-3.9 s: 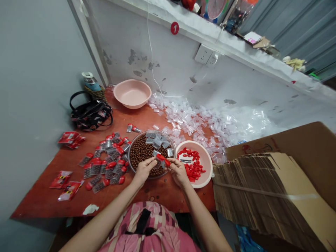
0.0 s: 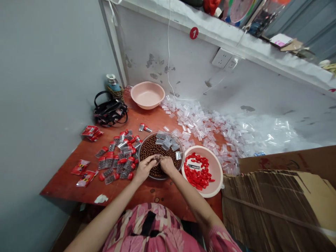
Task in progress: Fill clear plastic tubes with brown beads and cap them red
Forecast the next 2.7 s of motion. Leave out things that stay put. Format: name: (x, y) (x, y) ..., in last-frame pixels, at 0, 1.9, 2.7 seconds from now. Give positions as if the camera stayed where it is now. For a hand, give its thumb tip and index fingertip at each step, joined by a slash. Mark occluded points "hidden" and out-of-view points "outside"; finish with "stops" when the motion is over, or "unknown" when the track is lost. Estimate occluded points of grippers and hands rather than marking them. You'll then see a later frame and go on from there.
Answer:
clear plastic tube of brown beads: (158, 159) hidden (169, 164)
right hand: (160, 161)/(159, 162) (194, 158)/(191, 156) (178, 165)/(174, 158)

